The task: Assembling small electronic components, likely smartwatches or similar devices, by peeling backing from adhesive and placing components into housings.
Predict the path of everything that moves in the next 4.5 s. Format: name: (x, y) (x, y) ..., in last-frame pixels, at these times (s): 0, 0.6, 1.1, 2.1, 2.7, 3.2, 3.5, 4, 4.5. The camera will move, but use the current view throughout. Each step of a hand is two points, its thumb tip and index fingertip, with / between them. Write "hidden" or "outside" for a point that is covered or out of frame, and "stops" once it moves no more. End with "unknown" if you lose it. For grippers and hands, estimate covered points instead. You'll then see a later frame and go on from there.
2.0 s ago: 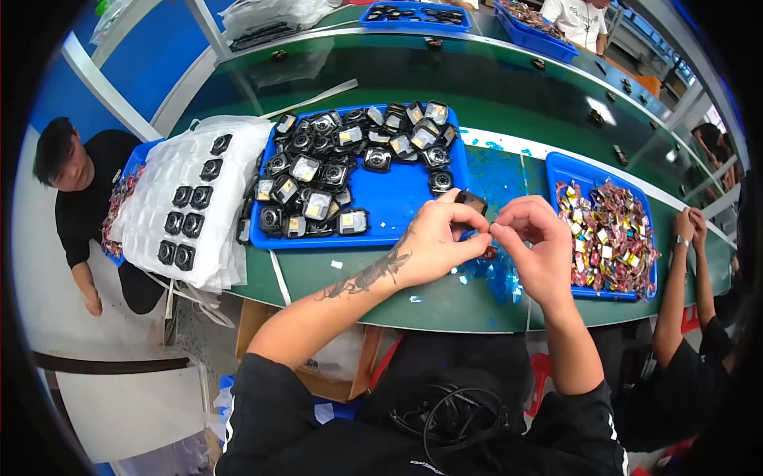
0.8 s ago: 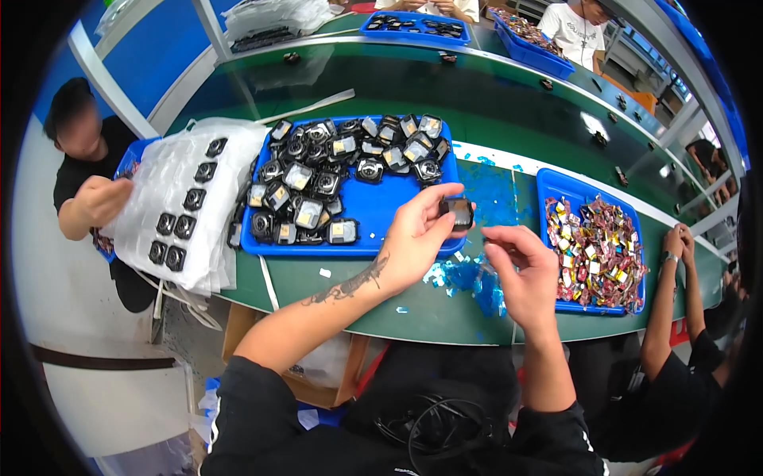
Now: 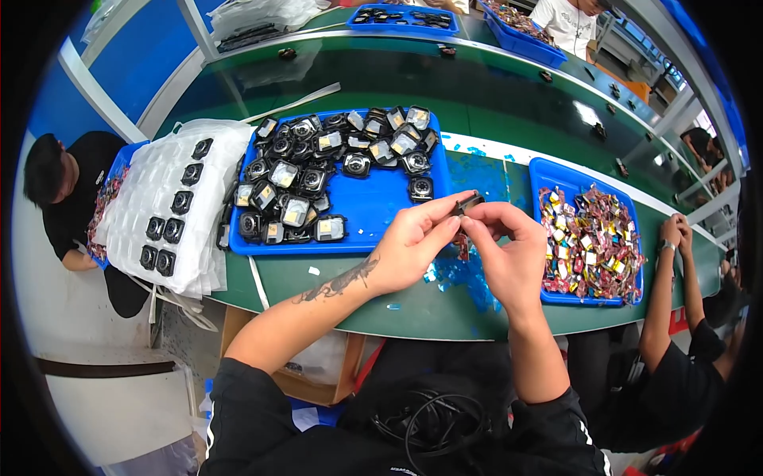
black watch housing: (467, 203) (480, 215) (470, 201) (479, 241) (491, 240) (492, 192) (516, 120) (535, 124) (535, 124)
red circuit board with battery: (463, 243) (472, 247) (472, 234) (483, 255) (485, 245) (481, 193) (509, 117) (531, 122) (531, 122)
black watch housing: (420, 188) (420, 188) (420, 188) (420, 188) (420, 188) (420, 188) (420, 188) (410, 184) (380, 192)
left hand: (457, 222)/(471, 196) (459, 232)/(475, 200) (449, 209)/(457, 174) (466, 266)/(475, 254) (470, 251)/(483, 218) (428, 212)/(445, 168) (421, 211)/(428, 198) (401, 205)/(423, 189) (366, 206)/(386, 182)
right hand: (468, 221)/(470, 216) (472, 233)/(479, 231) (475, 247)/(486, 216) (488, 264)/(491, 254) (480, 247)/(500, 237) (480, 204)/(491, 168) (484, 129)/(501, 117) (520, 121)/(525, 119) (542, 198)/(540, 187)

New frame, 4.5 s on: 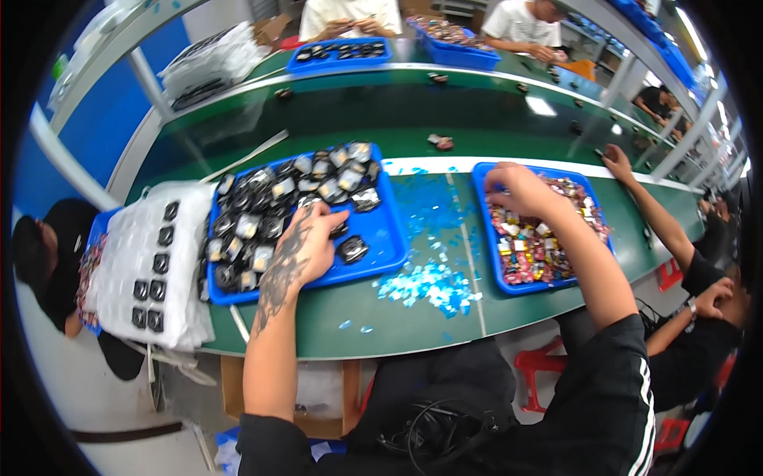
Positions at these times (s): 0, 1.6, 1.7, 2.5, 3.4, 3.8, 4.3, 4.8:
black watch housing: (337, 226) (377, 219) (375, 218) (397, 247) (403, 250) (394, 235) (408, 241) (420, 232)
red circuit board with battery: hidden (419, 254) (418, 255) (423, 254) (426, 259) (427, 262) (409, 274) (410, 269)
left hand: (327, 241)/(342, 216) (413, 249)/(413, 242) (413, 248)/(412, 243) (408, 257)/(413, 249) (413, 264)/(417, 255) (417, 265)/(413, 261) (403, 256)/(405, 231) (400, 247)/(409, 217)
right hand: (494, 199)/(490, 190) (429, 258)/(430, 239) (426, 260)/(427, 240) (431, 247)/(432, 251) (433, 255)/(434, 256) (435, 254)/(431, 241) (421, 260)/(417, 253) (417, 245)/(409, 242)

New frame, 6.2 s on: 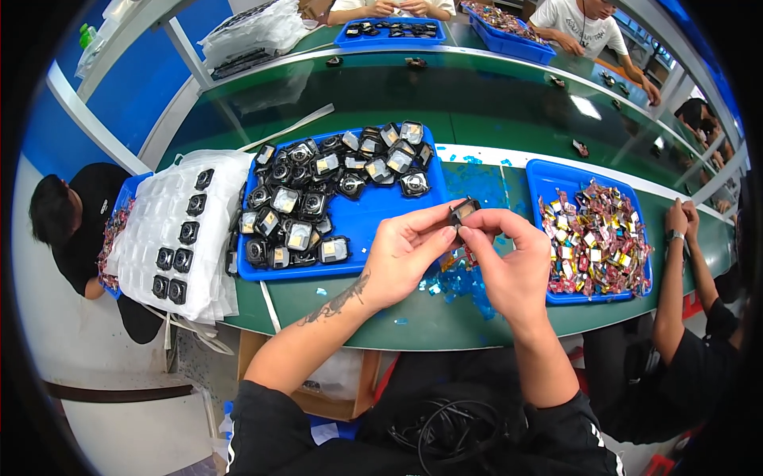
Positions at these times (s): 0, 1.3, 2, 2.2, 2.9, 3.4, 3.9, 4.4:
black watch housing: (465, 213) (467, 218) (469, 240) (472, 242) (479, 236) (489, 238) (480, 236) (479, 239)
red circuit board with battery: (457, 246) (472, 251) (472, 264) (477, 263) (477, 249) (474, 245) (467, 241) (466, 242)
left hand: (453, 232)/(463, 202) (450, 232)/(458, 199) (458, 256)/(472, 240) (449, 258)/(464, 244) (466, 261)/(477, 232) (467, 256)/(477, 222) (465, 253)/(470, 215) (464, 253)/(471, 220)
right hand: (466, 232)/(469, 224) (479, 257)/(491, 231) (477, 256)/(483, 249) (474, 254)/(479, 250) (487, 256)/(499, 245) (479, 251)/(496, 247) (478, 250)/(496, 246) (473, 252)/(493, 236)

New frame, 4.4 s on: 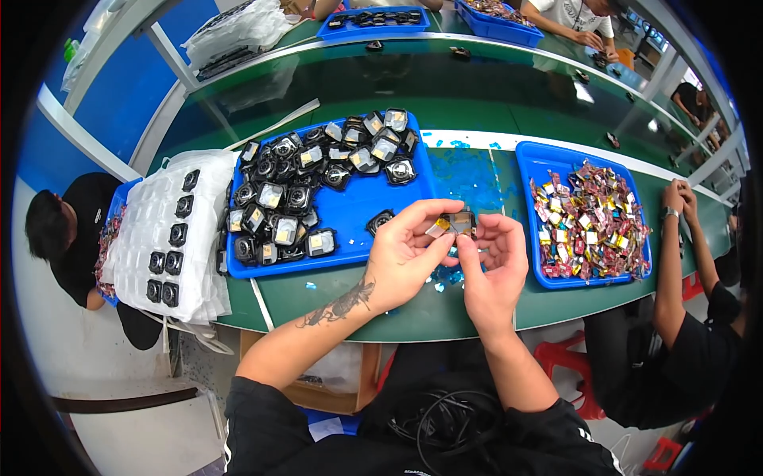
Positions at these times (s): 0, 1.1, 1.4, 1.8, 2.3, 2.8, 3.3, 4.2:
black watch housing: (461, 223) (477, 116) (513, 115) stops
red circuit board with battery: (447, 226) (471, 114) (508, 113) stops
black watch housing: (321, 243) (339, 237) (428, 199) (459, 198) (447, 189) (453, 196) (443, 194) (444, 198)
red circuit board with battery: hidden hidden hidden hidden (564, 168) (501, 225) (482, 214) (471, 216)
left hand: (452, 239)/(458, 204) (339, 228)/(340, 220) (431, 190)/(427, 169) (442, 183)/(459, 184) (451, 189)/(454, 166) (490, 244)/(489, 206) (474, 215)/(467, 222) (469, 206)/(467, 224)
right hand: (462, 237)/(483, 220) (476, 119)/(490, 110) (463, 160)/(458, 164) (504, 182)/(504, 179) (562, 171)/(567, 155) (503, 207)/(499, 198) (512, 207)/(510, 192) (484, 253)/(489, 237)

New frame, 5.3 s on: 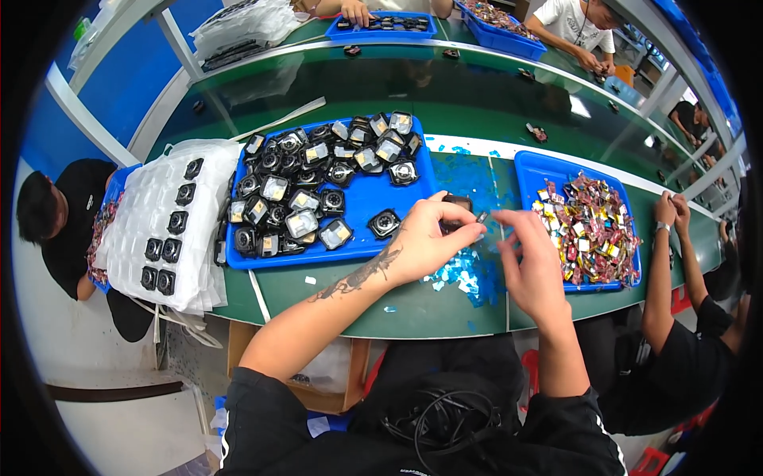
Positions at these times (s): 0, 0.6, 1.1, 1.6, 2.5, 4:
black watch housing: (457, 207) (470, 208) (487, 210) (489, 211) (488, 205) (488, 229)
red circuit board with battery: (479, 221) (480, 231) (480, 240) (482, 244) (492, 236) (483, 234)
left hand: (476, 235)/(474, 235) (465, 220)/(482, 191) (473, 233)/(487, 201) (475, 236)/(487, 203) (475, 227)/(489, 200) (480, 242)/(483, 205)
right hand: (501, 245)/(499, 223) (498, 233)/(502, 221) (487, 229)/(490, 220) (487, 227)/(489, 221) (500, 247)/(504, 232) (484, 244)/(496, 218)

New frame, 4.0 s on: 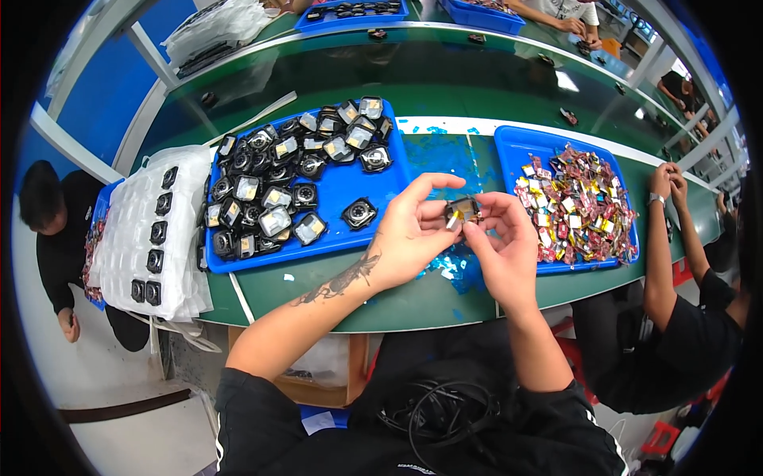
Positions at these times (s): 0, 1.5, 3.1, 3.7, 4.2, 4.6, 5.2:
black watch housing: (463, 212) (452, 102) (492, 106) stops
red circuit board with battery: (458, 218) (445, 100) (488, 103) stops
black watch housing: (359, 213) (368, 220) (428, 193) (435, 192) (417, 210) (437, 201) (442, 207)
red circuit board with battery: hidden hidden hidden (543, 218) (513, 218) (472, 249) (470, 244)
left hand: (460, 226)/(461, 186) (378, 225)/(359, 206) (426, 185)/(428, 161) (439, 200)/(443, 170) (453, 208)/(465, 192) (464, 240)/(465, 227) (462, 240)/(462, 228)
right hand: (465, 227)/(477, 198) (457, 104)/(468, 89) (548, 229)/(548, 213) (558, 218)/(561, 215) (536, 219)/(538, 215) (474, 226)/(472, 207) (482, 219)/(483, 227)

